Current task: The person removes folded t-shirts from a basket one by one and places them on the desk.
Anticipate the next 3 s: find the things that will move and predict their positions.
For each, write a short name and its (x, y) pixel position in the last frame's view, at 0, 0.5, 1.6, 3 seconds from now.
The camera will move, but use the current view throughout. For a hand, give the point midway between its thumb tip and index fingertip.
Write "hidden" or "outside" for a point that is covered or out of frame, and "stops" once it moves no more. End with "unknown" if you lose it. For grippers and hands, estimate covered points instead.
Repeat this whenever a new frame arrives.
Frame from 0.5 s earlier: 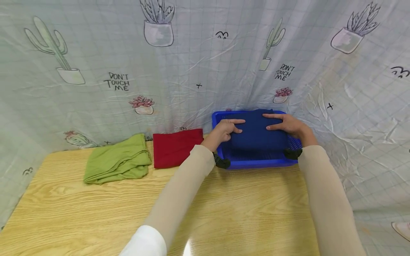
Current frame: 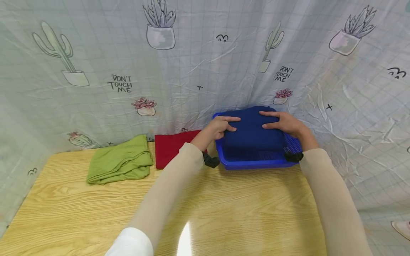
folded navy blue t-shirt: (252, 129) (245, 130) (199, 136) (169, 181)
left hand: (238, 124) (229, 124) (183, 132) (149, 181)
right hand: (260, 119) (253, 119) (208, 127) (180, 170)

